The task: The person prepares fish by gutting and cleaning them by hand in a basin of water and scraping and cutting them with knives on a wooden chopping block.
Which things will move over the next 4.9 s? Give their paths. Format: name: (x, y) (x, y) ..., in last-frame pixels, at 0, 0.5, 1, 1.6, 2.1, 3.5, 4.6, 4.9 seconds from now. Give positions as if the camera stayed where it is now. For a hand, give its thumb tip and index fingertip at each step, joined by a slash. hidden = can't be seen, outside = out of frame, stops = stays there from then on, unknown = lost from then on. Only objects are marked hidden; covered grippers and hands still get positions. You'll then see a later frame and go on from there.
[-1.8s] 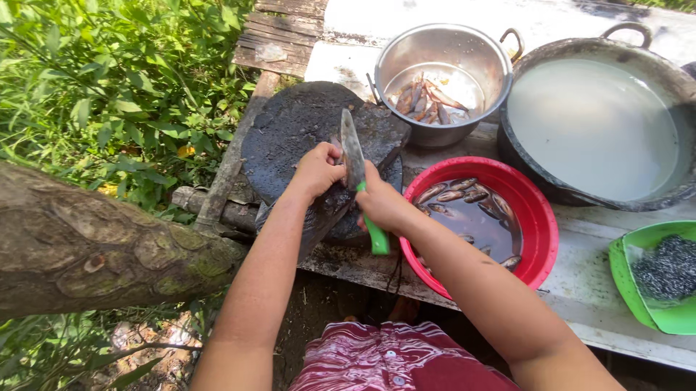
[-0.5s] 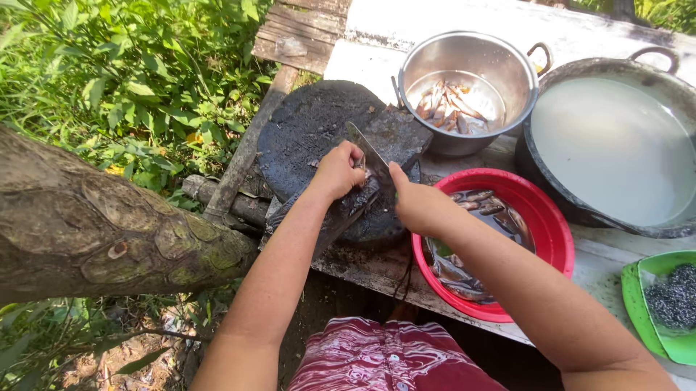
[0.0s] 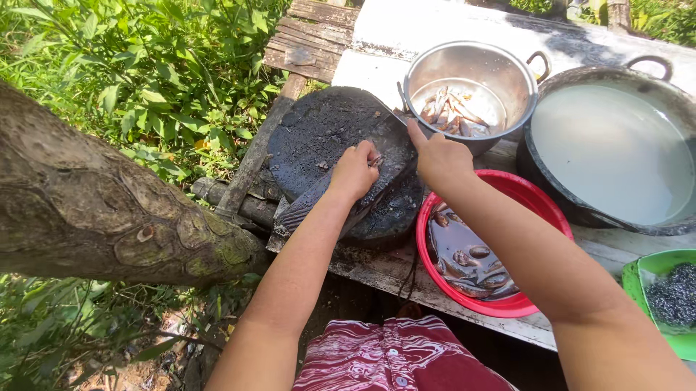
green-handled knife: (409, 126) (411, 107) stops
small fish: (375, 161) (464, 201) (479, 228) (500, 221) (486, 231) (488, 229) stops
left hand: (375, 169)/(370, 158) (455, 203)/(452, 187) (476, 211)/(480, 212) (496, 219)/(500, 204) (481, 218)/(488, 218) (482, 232)/(485, 236) (482, 227)/(489, 224) (481, 231)/(487, 226)
right hand: (430, 161)/(416, 122) (489, 195)/(481, 181) (485, 235)/(490, 230) (500, 232)/(502, 232) (487, 236)/(494, 237) (494, 220)/(488, 221) (498, 230)/(512, 218) (498, 229)/(499, 221)

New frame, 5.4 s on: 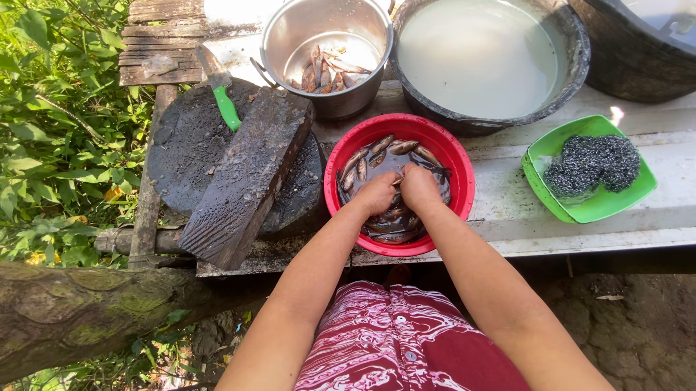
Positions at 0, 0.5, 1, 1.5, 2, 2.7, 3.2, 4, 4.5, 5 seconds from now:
left hand: (389, 189)/(401, 175) (387, 184)/(388, 180) (393, 190)/(395, 184) (391, 176)/(392, 181) (390, 178)/(394, 163) (388, 181)/(396, 176) (388, 193)/(397, 184) (382, 178)/(389, 182) (389, 177)/(393, 181) (392, 182)/(403, 178)
right hand: (405, 176)/(404, 176) (399, 178)/(398, 170) (401, 182)/(402, 181) (407, 176)/(405, 171) (399, 176)/(400, 172) (408, 176)/(408, 162) (401, 177)/(403, 178) (427, 150)/(419, 158) (395, 177)/(391, 163) (408, 178)/(408, 177)

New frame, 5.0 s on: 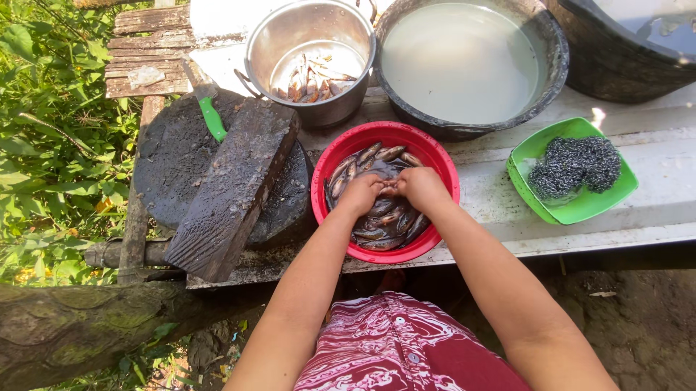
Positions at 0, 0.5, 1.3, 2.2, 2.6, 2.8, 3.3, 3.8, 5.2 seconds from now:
small fish: (389, 185) (385, 174) (377, 169) (390, 179) (391, 160) (393, 157) (412, 153) (351, 119) hidden
left hand: (384, 186)/(395, 182) (382, 182)/(387, 179) (369, 172)/(373, 179) (381, 187)/(382, 185) (373, 169)/(375, 175) (363, 162)/(366, 166) (356, 165)/(359, 161) (364, 131)/(359, 118) (302, 158)/(304, 150)
right hand: (400, 182)/(400, 181) (391, 173)/(392, 171) (395, 168)/(384, 159) (397, 180)/(394, 178) (414, 153)/(409, 155) (422, 148)/(417, 150) (435, 146)/(432, 146) (397, 162)/(391, 157) (343, 130)/(346, 137)

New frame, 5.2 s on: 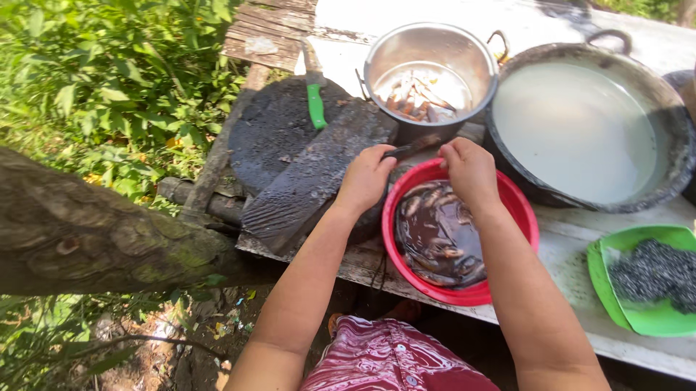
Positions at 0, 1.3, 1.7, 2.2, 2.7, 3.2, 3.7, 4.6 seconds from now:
green-handled knife: (313, 85) (331, 146) (329, 151) (324, 147) (311, 166) (320, 162) (308, 164) (309, 168)
small fish: (411, 148) (315, 170) (313, 178) (316, 174) (307, 182) (306, 178) (305, 187) (309, 181)
left hand: (394, 166)/(396, 158) (312, 189)/(310, 173) (310, 185)/(312, 179) (312, 188)/(314, 180) (312, 185)/(298, 179) (314, 185)/(293, 180) (301, 198)/(291, 190) (307, 185)/(300, 177)
right hand: (443, 151)/(441, 159) (346, 159)/(340, 129) (341, 163)/(335, 137) (341, 159)/(333, 133) (329, 179)/(324, 149) (335, 177)/(328, 148) (325, 174)/(311, 150) (325, 184)/(326, 155)

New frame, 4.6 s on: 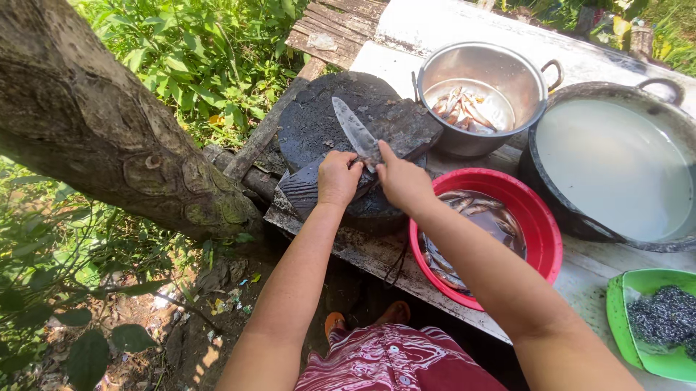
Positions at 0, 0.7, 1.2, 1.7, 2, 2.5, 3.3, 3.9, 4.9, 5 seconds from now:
green-handled knife: (368, 149) (391, 139) (405, 129) (409, 116) (402, 120) (398, 124) (375, 137) (389, 135) (411, 122) (410, 131)
small fish: (363, 162) (372, 159) (373, 144) (385, 139) (376, 140) (377, 144) (365, 153) (370, 148) (385, 137) (380, 133)
left hand: (361, 164)/(355, 156) (367, 165)/(363, 153) (369, 149)/(355, 139) (379, 150)/(380, 139) (370, 154)/(369, 138) (371, 153)/(371, 140) (369, 155)/(360, 148) (367, 157)/(365, 150) (378, 139)/(377, 137) (374, 135)/(368, 138)
right hand: (382, 164)/(387, 140) (407, 155)/(400, 129) (419, 146)/(420, 119) (418, 133)/(423, 108) (414, 136)/(417, 111) (408, 139)/(409, 114) (391, 161)/(395, 131) (406, 149)/(401, 126) (418, 141)/(429, 122) (420, 145)/(429, 125)

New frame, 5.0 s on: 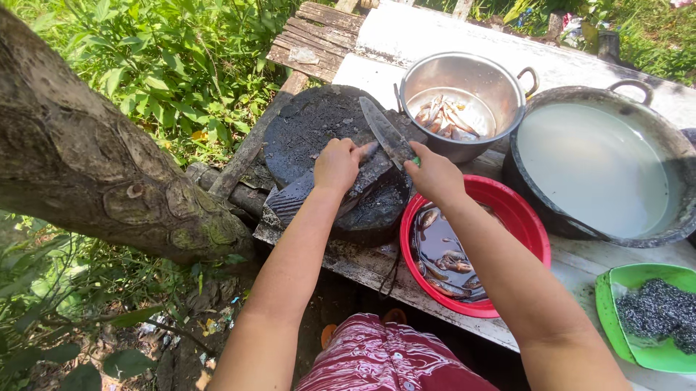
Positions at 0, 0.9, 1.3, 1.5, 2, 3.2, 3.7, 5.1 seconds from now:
green-handled knife: (397, 148) (390, 145) (428, 132) (410, 141) (390, 153) (376, 164) (428, 151) (399, 181)
small fish: (368, 150) (369, 156) (380, 146) (374, 146) (371, 151) (360, 163) (379, 140) (363, 157)
left hand: (361, 152)/(356, 155) (369, 166)/(364, 158) (373, 158)/(370, 144) (371, 156)/(365, 148) (374, 155)/(368, 151) (360, 164)/(360, 157) (374, 148)/(375, 135) (367, 165)/(364, 150)
right hand: (407, 162)/(415, 141) (408, 156)/(397, 136) (447, 147)/(437, 124) (427, 158)/(424, 135) (402, 174)/(408, 152) (388, 188)/(392, 160) (428, 171)/(435, 140) (402, 204)/(404, 169)

